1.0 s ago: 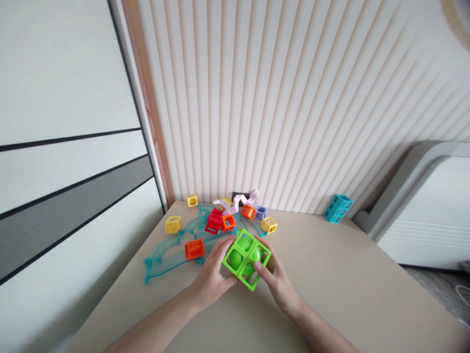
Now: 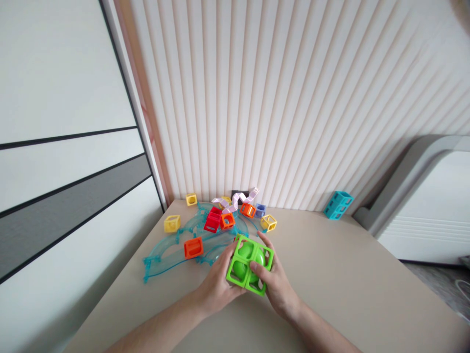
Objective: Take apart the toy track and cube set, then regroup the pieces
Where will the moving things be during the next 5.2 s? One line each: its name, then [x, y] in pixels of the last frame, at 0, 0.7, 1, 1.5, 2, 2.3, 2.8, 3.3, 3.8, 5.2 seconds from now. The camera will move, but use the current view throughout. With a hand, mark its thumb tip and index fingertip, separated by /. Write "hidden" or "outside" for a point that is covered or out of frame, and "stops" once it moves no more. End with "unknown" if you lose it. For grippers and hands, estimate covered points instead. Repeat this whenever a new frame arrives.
green four-cube block: [250, 265] [249, 264] [247, 263] [246, 261] [249, 253] [243, 255] [244, 258] [245, 260] stops
left hand: [251, 286]/[241, 244] [248, 281]/[241, 242] [245, 280]/[239, 242] [245, 280]/[238, 240] [242, 277]/[235, 239] [233, 253]/[229, 232] [235, 253]/[232, 234] [233, 254]/[229, 232] stops
right hand: [253, 261]/[258, 233] [253, 258]/[256, 234] [258, 253]/[257, 231] [256, 256]/[259, 230] [264, 250]/[260, 233] [259, 258]/[259, 235] stops

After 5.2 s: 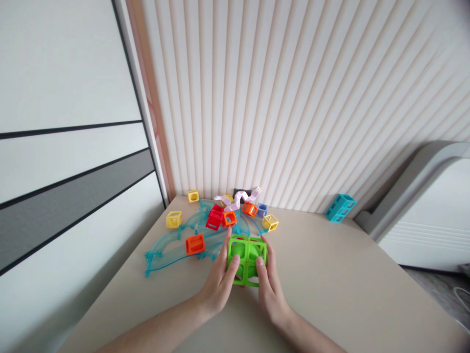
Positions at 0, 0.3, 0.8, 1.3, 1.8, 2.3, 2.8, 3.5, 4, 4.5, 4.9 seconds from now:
green four-cube block: [247, 260] [254, 255] [247, 242] [253, 242] [307, 218] [317, 220] [318, 219] [314, 212] [315, 207] stops
left hand: [236, 254]/[230, 230] [239, 254]/[243, 235] [234, 250]/[233, 231] [244, 266]/[237, 236] [249, 273]/[255, 276] [249, 274]/[254, 280] stops
right hand: [261, 258]/[261, 237] [267, 253]/[271, 233] [250, 263]/[261, 237] [247, 265]/[264, 237] [294, 226]/[317, 214] [306, 226]/[322, 217] [310, 228]/[322, 222] [303, 226]/[307, 218] [305, 221]/[305, 214] [301, 221]/[301, 213] [300, 221]/[304, 213]

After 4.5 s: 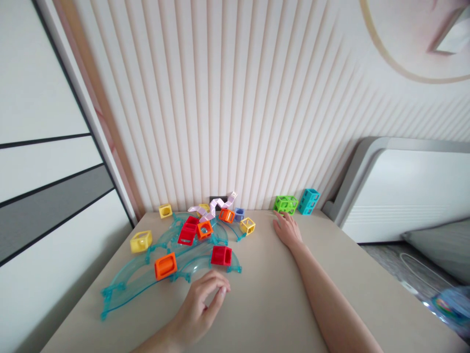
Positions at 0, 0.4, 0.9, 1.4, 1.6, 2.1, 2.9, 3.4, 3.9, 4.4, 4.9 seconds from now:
red cube: [221, 256] [221, 256] [221, 256] [221, 256] [221, 256] [226, 249] [227, 253] [226, 256] [226, 255] [217, 269] [218, 267]
red cube: [187, 235] [187, 235] [187, 235] [187, 235] [187, 235] [187, 235] [187, 235] [193, 235] [200, 235] [203, 240] [205, 243]
left hand: [224, 287]/[229, 297] [225, 287]/[229, 296] [218, 284]/[226, 286] [209, 272]/[218, 258] [208, 272]/[218, 259] [202, 269]/[218, 250] [187, 238]/[184, 223] [189, 242]/[194, 230] [194, 246]/[205, 229] [197, 251]/[209, 239] [198, 255]/[209, 241]
right hand: [276, 220]/[276, 211] [276, 220]/[279, 211] [274, 220]/[269, 217] [225, 261]/[223, 243] [222, 265]/[217, 246] [229, 255]/[227, 239] [231, 259]/[230, 241] [229, 262]/[227, 243] [228, 261]/[227, 243] [220, 281]/[216, 254] [219, 278]/[217, 249]

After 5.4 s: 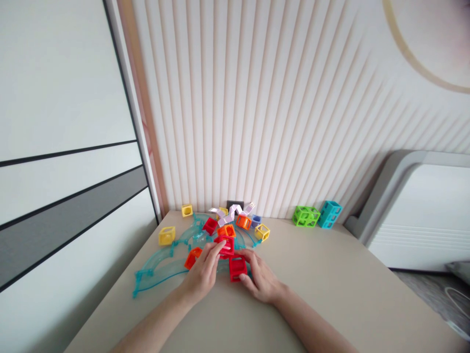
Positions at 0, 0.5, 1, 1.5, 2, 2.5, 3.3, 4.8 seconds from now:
red cube: [238, 269] [242, 262] [250, 260] [250, 260] [248, 264] [245, 271] [245, 279] [240, 281]
red cube: [226, 247] [225, 248] [225, 248] [231, 255] [230, 263] [226, 271] [226, 278] [223, 276]
left hand: [217, 256]/[226, 241] [217, 255]/[227, 242] [214, 257]/[223, 249] [219, 264]/[227, 255] [230, 279]/[232, 263] [236, 286]/[237, 269] [236, 293]/[238, 282] [234, 291]/[240, 286]
right hand: [240, 277]/[236, 254] [245, 269]/[242, 250] [252, 268]/[252, 247] [252, 272]/[253, 250] [249, 277]/[250, 253] [244, 287]/[240, 257] [242, 294]/[239, 265] unknown

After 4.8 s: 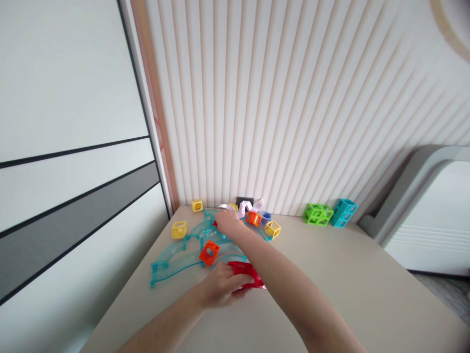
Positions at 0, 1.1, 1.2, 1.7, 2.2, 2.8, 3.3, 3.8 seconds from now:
red cube: [254, 277] [248, 253] [249, 253] [254, 262] [254, 259] [249, 260] stops
red cube: [236, 272] [231, 257] [231, 257] [234, 265] [235, 263] [233, 262] stops
red cube: hidden [276, 245] [276, 251] [273, 256] [274, 255] [267, 258] stops
left hand: [248, 287]/[254, 282] [242, 267]/[242, 259] [242, 269]/[243, 262] [245, 277]/[247, 273] [246, 275]/[253, 271] [244, 272]/[247, 264] [245, 273]/[244, 268] [245, 275]/[244, 269]

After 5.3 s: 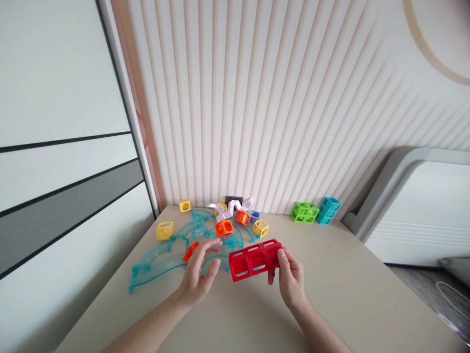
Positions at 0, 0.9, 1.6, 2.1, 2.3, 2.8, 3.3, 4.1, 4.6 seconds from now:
red cube: [256, 259] [226, 259] [239, 258] [319, 221] [338, 231] [341, 226] stops
red cube: [239, 266] [225, 238] [238, 245] [323, 214] [343, 223] [346, 219] stops
red cube: [272, 254] [228, 280] [240, 271] [314, 228] [333, 238] [336, 233] [335, 232] stops
left hand: [218, 260]/[221, 245] [227, 262]/[223, 244] [230, 265]/[231, 245] [233, 295]/[250, 298] [232, 295]/[248, 298] [235, 295]/[251, 300] [237, 298]/[253, 302] [235, 298]/[251, 302] [235, 293]/[245, 290]
right hand: [276, 250]/[267, 262] [239, 283]/[240, 259] [240, 275]/[244, 251] [309, 227]/[325, 223] [328, 233]/[344, 230] [331, 234]/[353, 231] [334, 234]/[349, 231] [321, 231]/[328, 223] [230, 241]/[229, 231]

